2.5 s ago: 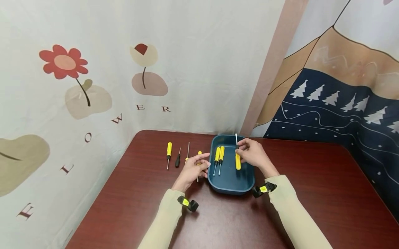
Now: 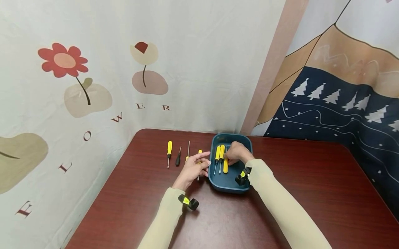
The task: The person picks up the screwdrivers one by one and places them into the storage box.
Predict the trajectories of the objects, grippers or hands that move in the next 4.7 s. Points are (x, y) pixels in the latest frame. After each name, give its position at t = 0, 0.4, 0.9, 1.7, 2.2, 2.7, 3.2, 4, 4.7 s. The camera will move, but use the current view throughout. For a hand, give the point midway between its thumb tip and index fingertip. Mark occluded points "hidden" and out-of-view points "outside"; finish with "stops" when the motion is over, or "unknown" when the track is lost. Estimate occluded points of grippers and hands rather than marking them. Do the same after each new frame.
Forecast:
left hand: (205, 158) (205, 157) (205, 158) (205, 158) (205, 157) (205, 158) (205, 158) (203, 157) (193, 151)
right hand: (221, 157) (221, 158) (220, 154) (228, 149) (241, 144) (247, 146) (248, 151) stops

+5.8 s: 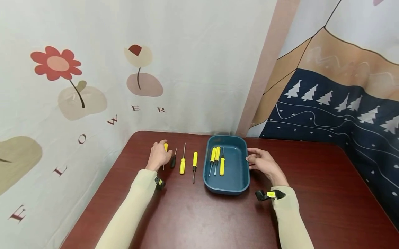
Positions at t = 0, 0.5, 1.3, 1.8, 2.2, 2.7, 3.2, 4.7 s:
yellow and black screwdriver: (165, 151) (166, 155) (165, 156) (168, 156) (172, 155) (177, 156) (183, 154) (209, 154)
left hand: (163, 145) (159, 147) (160, 148) (162, 148) (166, 148) (171, 148) (178, 146) (206, 145)

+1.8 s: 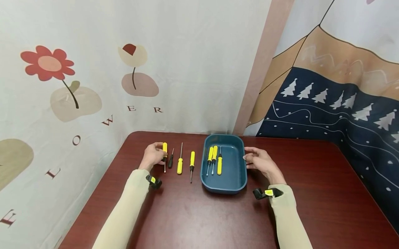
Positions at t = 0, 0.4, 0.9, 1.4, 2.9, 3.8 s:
yellow and black screwdriver: (165, 156) (169, 156) (174, 156) (180, 155) (207, 153) (221, 156)
left hand: (159, 148) (162, 148) (168, 148) (175, 146) (203, 145) (219, 148)

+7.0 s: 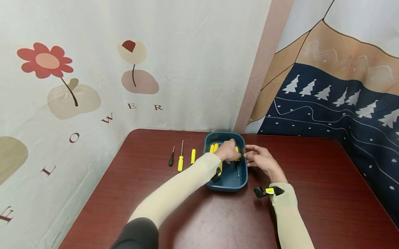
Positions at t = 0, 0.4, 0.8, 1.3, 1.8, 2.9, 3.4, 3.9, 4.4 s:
left hand: (232, 149) (233, 148) (231, 148) (229, 145) (220, 140) (183, 136) (170, 144) (168, 151) (165, 154)

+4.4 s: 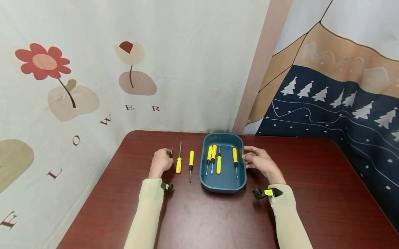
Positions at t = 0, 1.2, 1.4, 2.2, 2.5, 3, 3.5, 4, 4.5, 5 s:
small black screwdriver: (171, 155) (170, 155) (171, 154) (175, 151) (177, 151) (180, 149) (187, 147) (195, 146) (201, 146) (208, 146)
left hand: (164, 155) (164, 154) (165, 153) (169, 150) (171, 149) (174, 148) (181, 146) (189, 145) (195, 145) (204, 144)

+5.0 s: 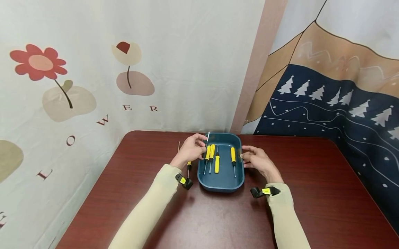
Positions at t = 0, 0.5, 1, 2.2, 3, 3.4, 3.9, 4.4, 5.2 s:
small black screwdriver: (206, 146) (214, 147) (218, 153) hidden (230, 166) stops
left hand: (201, 144) (209, 145) (215, 151) (225, 160) (228, 162) (228, 163) (229, 160) (228, 151) (221, 148)

